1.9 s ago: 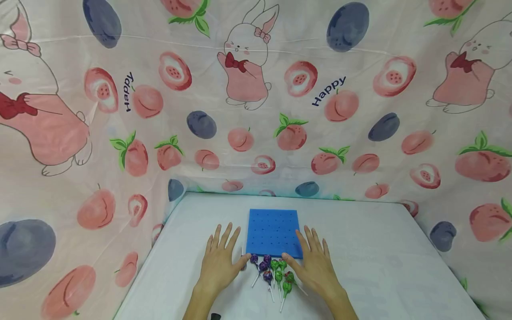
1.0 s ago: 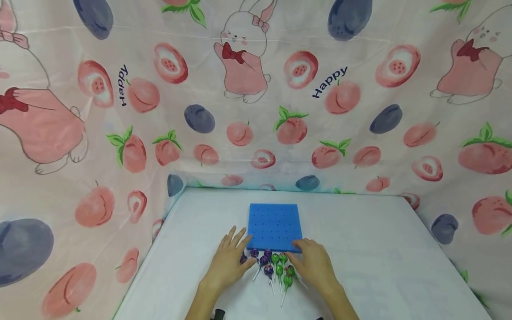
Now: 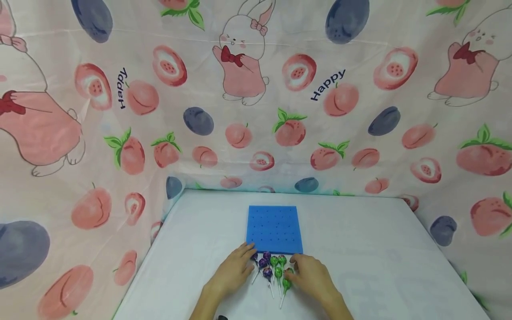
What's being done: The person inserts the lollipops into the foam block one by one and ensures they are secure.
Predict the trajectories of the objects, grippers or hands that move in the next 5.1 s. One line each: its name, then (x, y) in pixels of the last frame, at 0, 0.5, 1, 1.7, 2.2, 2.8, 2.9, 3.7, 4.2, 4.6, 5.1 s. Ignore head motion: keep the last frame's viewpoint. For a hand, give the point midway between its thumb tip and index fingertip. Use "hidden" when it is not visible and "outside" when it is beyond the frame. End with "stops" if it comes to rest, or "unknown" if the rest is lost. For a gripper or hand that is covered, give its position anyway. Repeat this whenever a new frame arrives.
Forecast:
green-wrapped lollipop: (286, 284) (286, 284) (287, 281) (287, 281) (287, 276) (292, 256) (293, 253) (295, 239) (298, 232) (299, 225) (298, 224)
right hand: (288, 269) (288, 276) (289, 281) (285, 283) (285, 279) (290, 254) (291, 252) (295, 237) (297, 230) (299, 224) (297, 222)

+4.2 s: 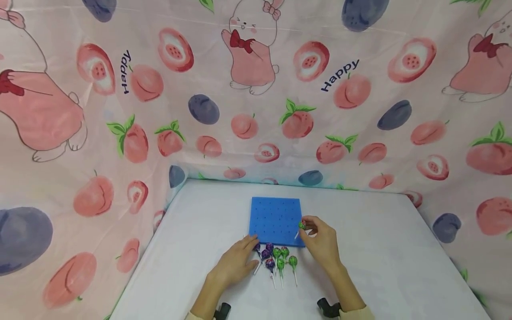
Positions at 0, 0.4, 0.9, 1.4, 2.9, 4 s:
green-wrapped lollipop: (302, 226) (304, 219) (302, 218) (301, 217) stops
right hand: (302, 224) (303, 218) (302, 216) stops

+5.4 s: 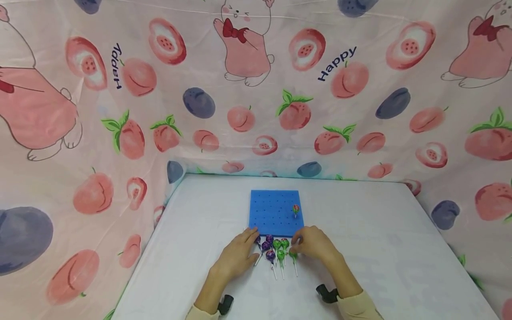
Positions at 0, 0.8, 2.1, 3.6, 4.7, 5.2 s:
green-wrapped lollipop: (293, 252) (293, 252) (298, 236) (302, 215) stops
right hand: (292, 249) (290, 253) (295, 239) (300, 217) stops

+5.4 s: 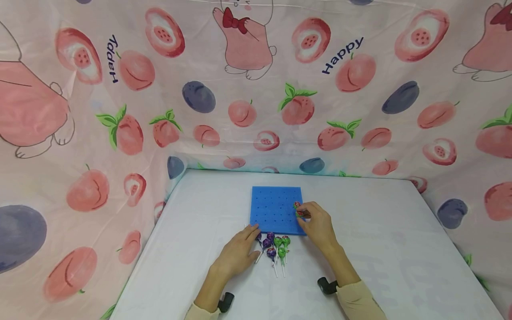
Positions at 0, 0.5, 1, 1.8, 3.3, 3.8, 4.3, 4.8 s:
green-wrapped lollipop: (286, 240) (286, 240) (286, 240) (286, 240) (285, 239) (285, 239) (285, 235) (285, 228)
right hand: (298, 215) (297, 216) (296, 215) (287, 230) (283, 241) (284, 240) (282, 236) (282, 230)

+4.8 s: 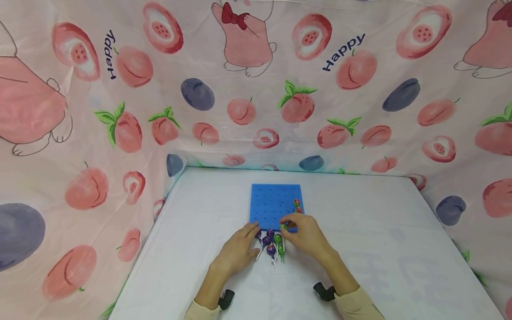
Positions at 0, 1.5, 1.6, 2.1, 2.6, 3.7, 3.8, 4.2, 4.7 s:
green-wrapped lollipop: (285, 226) (291, 208) stops
right hand: (282, 227) (291, 208) (292, 208) (293, 205) (291, 205) stops

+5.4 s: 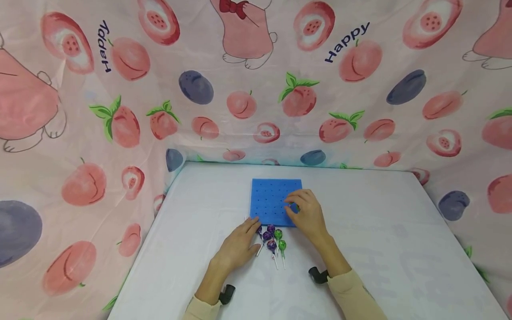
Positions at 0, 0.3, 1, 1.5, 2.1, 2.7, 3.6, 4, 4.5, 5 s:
green-wrapped lollipop: (278, 234) (278, 234) (278, 234) (278, 234) (278, 233) (278, 232) (277, 229) (278, 223) (283, 217) (286, 210)
right hand: (287, 204) (285, 209) (281, 221) (280, 228) (278, 231) (276, 234) (276, 229) (277, 223) (282, 217) (286, 210)

